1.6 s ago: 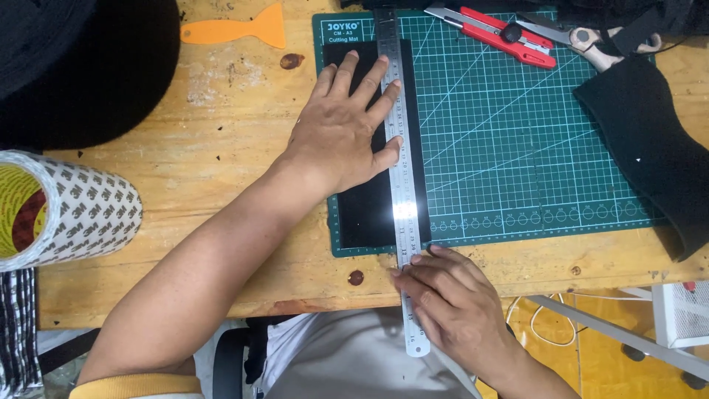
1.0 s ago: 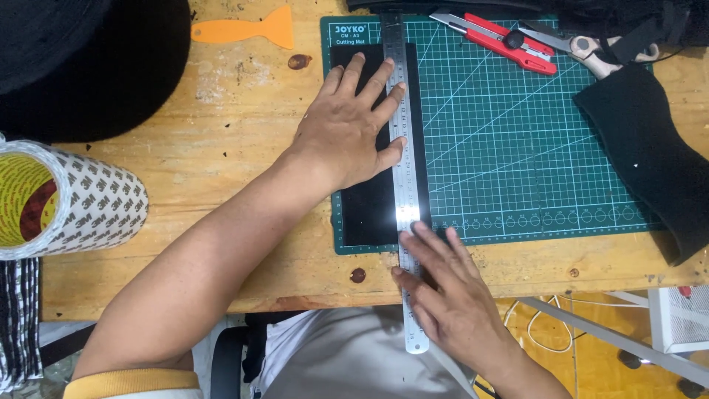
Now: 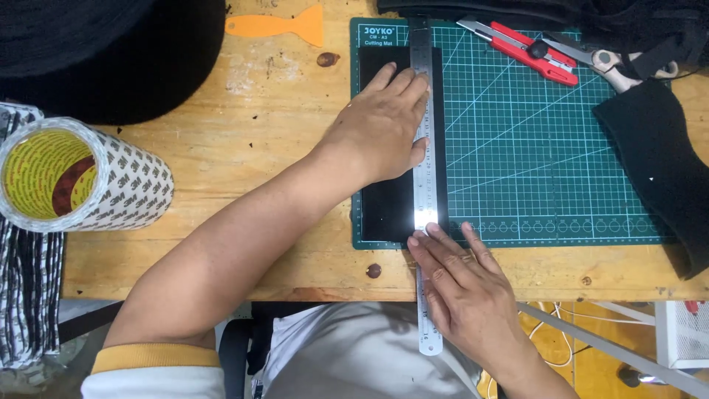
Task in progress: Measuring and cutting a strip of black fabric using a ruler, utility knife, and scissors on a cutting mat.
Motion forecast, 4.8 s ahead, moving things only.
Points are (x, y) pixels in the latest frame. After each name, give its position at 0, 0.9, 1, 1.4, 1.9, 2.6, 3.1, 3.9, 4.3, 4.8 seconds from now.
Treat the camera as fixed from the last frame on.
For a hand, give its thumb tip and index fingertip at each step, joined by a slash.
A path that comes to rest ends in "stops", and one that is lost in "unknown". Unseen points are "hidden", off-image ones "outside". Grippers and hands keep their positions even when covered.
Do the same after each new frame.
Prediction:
steel ruler: (424, 184) (425, 186) (425, 186) (424, 187) (423, 184) (419, 175) (417, 172) stops
left hand: (431, 140)/(424, 95) (436, 179)/(415, 117) (434, 182)/(424, 107) (430, 184)/(427, 102) (429, 184)/(428, 104) (430, 182)/(428, 107) stops
right hand: (428, 277)/(408, 243) (431, 274)/(412, 243) (435, 273)/(412, 243) (436, 263)/(414, 241) (397, 252)/(381, 223) (377, 244)/(373, 220) (365, 239)/(371, 220) (380, 242)/(368, 234) stops

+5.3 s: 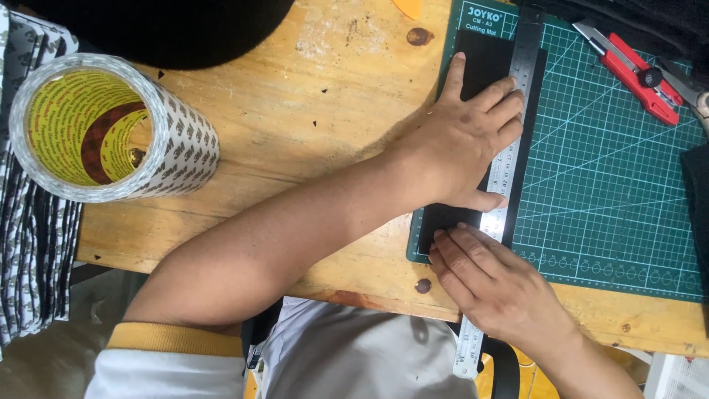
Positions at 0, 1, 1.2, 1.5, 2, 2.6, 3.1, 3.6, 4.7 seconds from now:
left hand: (505, 206)/(516, 125) (505, 205)/(517, 121) (504, 205)/(517, 121) (506, 207)/(517, 122) (505, 206)/(519, 120) (506, 205)/(515, 122) (511, 202)/(522, 112) (509, 203)/(525, 110) (513, 201)/(529, 107)
right hand: (449, 263)/(433, 252) (452, 266)/(433, 252) (450, 266)/(433, 252) (451, 265)/(434, 254) (439, 274)/(427, 249) (426, 286)/(425, 250) (432, 284)/(430, 248) (434, 264)/(439, 240) (434, 268)/(431, 244)

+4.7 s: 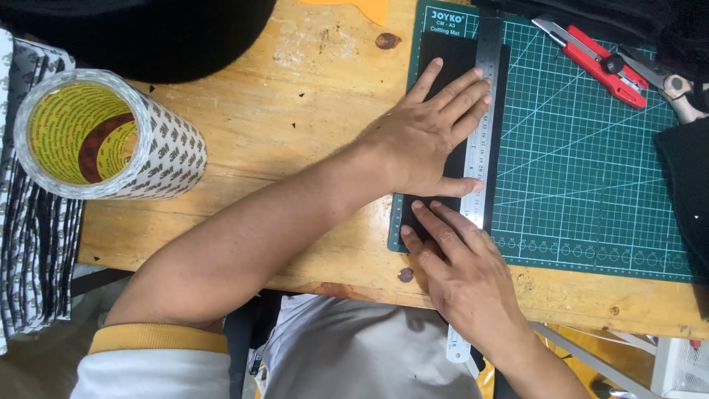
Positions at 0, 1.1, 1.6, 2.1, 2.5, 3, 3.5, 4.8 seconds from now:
left hand: (483, 187)/(492, 98) (483, 188)/(494, 97) (481, 193)/(491, 99) (486, 189)/(494, 97) (486, 190)/(494, 97) (487, 189)/(496, 98) (484, 190)/(493, 97) (477, 216)/(488, 105)
right hand: (411, 255)/(406, 232) (418, 277)/(412, 237) (494, 292)/(502, 280) (472, 290)/(483, 272) (473, 291)/(478, 273) (471, 290)/(478, 273) (470, 292)/(477, 272) (466, 300)/(475, 269)

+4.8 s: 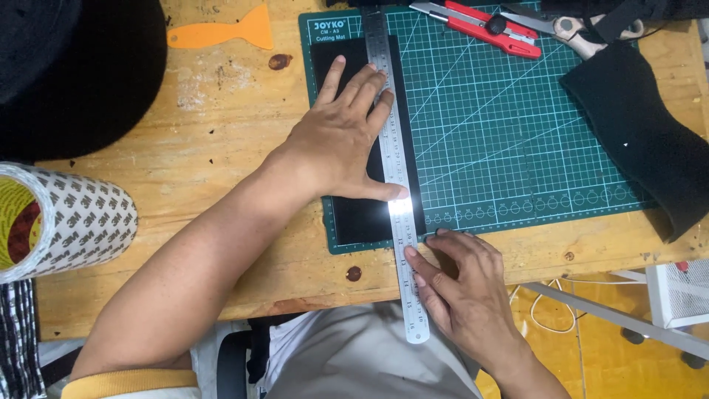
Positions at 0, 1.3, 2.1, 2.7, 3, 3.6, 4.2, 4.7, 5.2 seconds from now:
red utility knife: (482, 27) (482, 27) (460, 135) (433, 149) (432, 150) (429, 152) (434, 139) (410, 81) (400, 74)
right hand: (415, 281)/(409, 250) (492, 47)/(514, 22) (456, 164)/(449, 157) (429, 185)/(423, 152) (427, 185)/(423, 154) (419, 185)/(432, 137) (429, 177)/(440, 118) (403, 107)/(421, 55) (393, 98)/(411, 47)

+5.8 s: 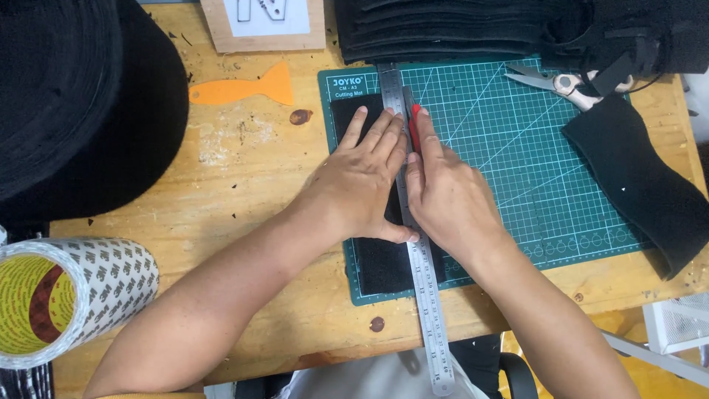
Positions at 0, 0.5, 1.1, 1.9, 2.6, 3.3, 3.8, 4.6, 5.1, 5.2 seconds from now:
red utility knife: (415, 134) (415, 135) (415, 137) (413, 139) (413, 143) (416, 154) (416, 160) (416, 169) (418, 177) (418, 180)
right hand: (409, 160)/(421, 109) (410, 160)/(419, 107) (410, 163)/(418, 110) (409, 168)/(418, 113) (409, 172)/(420, 118) (413, 184)/(420, 130) (413, 193)/(422, 136) (413, 201)/(424, 148) (414, 211)/(425, 156) (414, 213)/(424, 158)

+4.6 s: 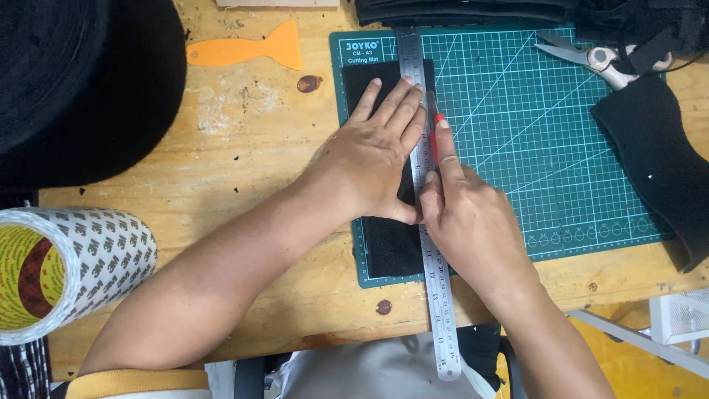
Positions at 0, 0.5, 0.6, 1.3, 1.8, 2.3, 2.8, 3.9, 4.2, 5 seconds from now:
red utility knife: (435, 146) (436, 156) (437, 159) (438, 172) (440, 185) (442, 200) (444, 215) (447, 243) (446, 249) (449, 261)
right hand: (430, 182)/(444, 123) (431, 192)/(446, 132) (430, 194)/(445, 135) (430, 209)/(446, 150) (428, 222)/(447, 162) (431, 239)/(449, 179) (436, 255)/(450, 196) (437, 287)/(453, 226) (437, 294)/(452, 233) (442, 305)/(456, 247)

